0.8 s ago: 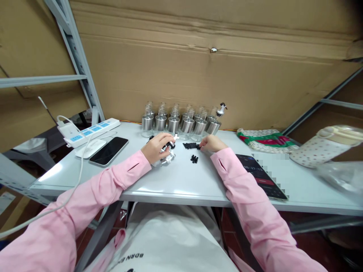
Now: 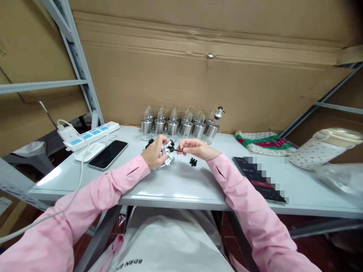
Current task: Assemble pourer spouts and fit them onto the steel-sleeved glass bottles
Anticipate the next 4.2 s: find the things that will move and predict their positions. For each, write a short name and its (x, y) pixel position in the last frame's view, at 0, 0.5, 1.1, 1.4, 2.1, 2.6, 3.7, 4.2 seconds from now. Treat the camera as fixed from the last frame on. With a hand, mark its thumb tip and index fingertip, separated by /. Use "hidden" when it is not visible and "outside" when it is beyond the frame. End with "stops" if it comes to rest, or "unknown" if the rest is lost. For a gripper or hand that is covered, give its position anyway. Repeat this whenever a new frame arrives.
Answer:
silver pourer spout with black stopper: (168, 147) (171, 150) (170, 149) (170, 150) (171, 151) (171, 151) (169, 155) (170, 151)
small black spout lever: (178, 150) (177, 151) (174, 150) (174, 151) (176, 151) (176, 151) (172, 155) (173, 150)
left hand: (164, 152)/(167, 145) (173, 154)/(171, 150) (172, 154)/(171, 149) (174, 159)/(172, 149) (174, 159)/(173, 150) (172, 155)/(173, 149) (175, 162)/(165, 156) (172, 156)/(168, 154)
right hand: (182, 151)/(181, 150) (181, 151)/(178, 151) (177, 151)/(177, 147) (178, 150)/(176, 146) (178, 148)/(175, 146) (179, 147)/(176, 146) (174, 156)/(177, 150) (176, 155)/(174, 148)

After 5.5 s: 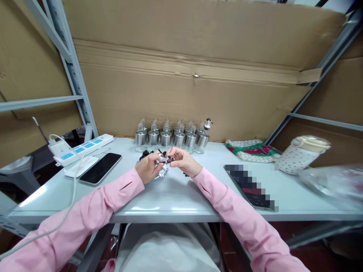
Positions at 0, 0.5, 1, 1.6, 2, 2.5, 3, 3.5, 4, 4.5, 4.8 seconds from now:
silver pourer spout with black stopper: (164, 159) (162, 159) (161, 151) (196, 132) (203, 131) (200, 143) (187, 151) (185, 142) (176, 148) (176, 150) (177, 151)
small black spout lever: (170, 159) (168, 158) (166, 145) hidden hidden hidden hidden (189, 133) (179, 141) (181, 143) (181, 144)
steel-sleeved glass bottle: (190, 141) (190, 141) (190, 141) (190, 140) (191, 140) (183, 163) (173, 174) (174, 175) stops
left hand: (162, 164)/(161, 163) (162, 166)/(160, 161) (161, 160)/(157, 151) (163, 163)/(161, 155) (163, 163)/(162, 155) (169, 173)/(166, 150) (173, 182)/(172, 154) (173, 185)/(173, 163) stops
right hand: (169, 166)/(171, 158) (168, 159)/(170, 157) (161, 148)/(157, 148) (192, 135)/(193, 128) (197, 131)/(200, 129) (187, 148)/(193, 142) (176, 163)/(181, 155) (183, 135)/(183, 137) (173, 145)/(174, 141) (177, 147)/(175, 151) (179, 150)/(173, 149)

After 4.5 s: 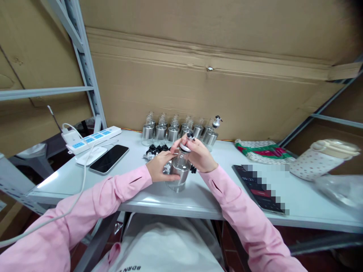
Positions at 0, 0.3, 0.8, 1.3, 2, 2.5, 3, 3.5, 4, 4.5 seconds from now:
silver pourer spout with black stopper: (186, 145) (186, 146) (186, 146) (185, 147) (185, 149) (186, 148) (189, 149) (189, 148) (191, 147) (221, 114)
small black spout lever: (191, 138) (191, 139) (191, 139) (190, 139) (189, 141) (190, 142) (193, 141) (193, 140) (194, 140) (227, 110)
steel-sleeved glass bottle: (179, 172) (179, 172) (179, 173) (179, 172) (179, 173) (180, 173) (182, 173) (182, 173) (183, 173) (206, 135)
left hand: (180, 180)/(181, 158) (180, 180)/(180, 158) (179, 180)/(180, 158) (180, 180)/(180, 158) (180, 181)/(179, 160) (179, 182)/(179, 160) (179, 182)/(179, 162) (179, 182)/(179, 165) (180, 180)/(177, 167) (174, 161)/(174, 159)
right hand: (187, 142)/(184, 146) (189, 145)/(182, 144) (187, 145)/(181, 145) (186, 147)/(180, 146) (186, 149)/(180, 148) (188, 153)/(179, 148) (187, 159)/(178, 151) (198, 179)/(176, 160) (195, 183)/(177, 161) (204, 132)/(210, 123)

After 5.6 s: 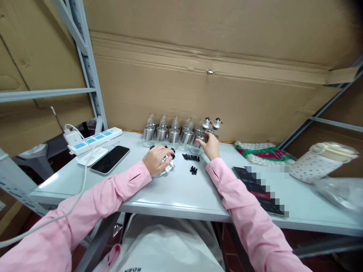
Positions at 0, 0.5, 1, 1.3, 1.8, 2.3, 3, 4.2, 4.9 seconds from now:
silver pourer spout: hidden hidden hidden hidden (170, 159) (170, 158) (174, 151) (172, 158) (172, 158)
small black spout cap: hidden hidden hidden hidden hidden hidden hidden (192, 167) (186, 162)
left hand: (170, 157)/(173, 155) (170, 157)/(174, 152) (165, 149)/(168, 147) (163, 154)/(164, 156) (165, 156)/(165, 158) (165, 156)/(165, 158) (170, 154)/(170, 150) (175, 165)/(169, 158) (175, 165)/(169, 158)
right hand: (195, 137)/(202, 133) (201, 143)/(206, 137) (203, 137)/(212, 133) (184, 149)/(183, 150) (171, 159)/(169, 156) (172, 158)/(172, 158) (177, 151)/(178, 151) (192, 166)/(193, 166) (187, 161)/(185, 162)

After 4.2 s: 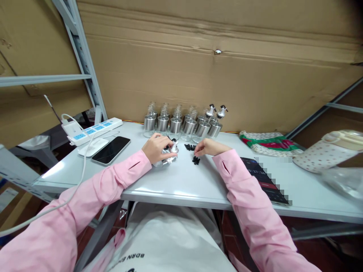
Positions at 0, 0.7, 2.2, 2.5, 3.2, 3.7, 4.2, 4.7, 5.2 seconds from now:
silver pourer spout: (174, 148) (174, 148) (176, 147) (176, 147) (177, 147) (177, 142) (188, 132) stops
small black spout cap: (195, 157) (188, 153) (182, 143) (183, 143) (185, 144) (185, 141) (196, 129) stops
left hand: (177, 155)/(171, 148) (177, 155)/(171, 148) (177, 155)/(176, 147) (177, 155)/(176, 146) (177, 155)/(176, 147) (172, 145)/(173, 137) (158, 138)/(160, 137) (166, 145)/(166, 145) (168, 145)/(170, 140)
right hand: (195, 156)/(195, 156) (190, 151)/(187, 152) (183, 145)/(180, 142) (184, 144)/(180, 140) (186, 146)/(179, 142) (187, 143)/(182, 138) (196, 130)/(196, 128) stops

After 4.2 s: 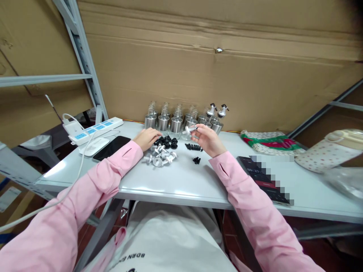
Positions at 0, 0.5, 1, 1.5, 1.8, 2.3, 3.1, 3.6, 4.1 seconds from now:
silver pourer spout: (188, 131) (189, 131) (189, 132) (190, 136) (189, 138) (185, 142) (185, 133) (183, 133) (182, 136)
small black spout cap: (196, 128) (196, 127) (197, 128) (194, 130) (193, 131) (190, 136) (193, 134) (192, 134) (191, 136)
black plastic stopper: hidden hidden (170, 133) (179, 138) (179, 140) (175, 148) (173, 139) stops
left hand: (159, 137)/(161, 137) (167, 144)/(166, 145) (169, 144)/(171, 139) (173, 152)/(178, 145) (171, 148)/(178, 148) (173, 151)/(176, 146) (173, 139)/(170, 141) stops
right hand: (197, 129)/(197, 127) (197, 129)/(196, 126) (198, 128)/(196, 128) (195, 130)/(191, 131) (194, 130)/(191, 132) (191, 137)/(187, 137) (194, 134)/(189, 130) (193, 136)/(189, 131) (191, 138)/(187, 133)

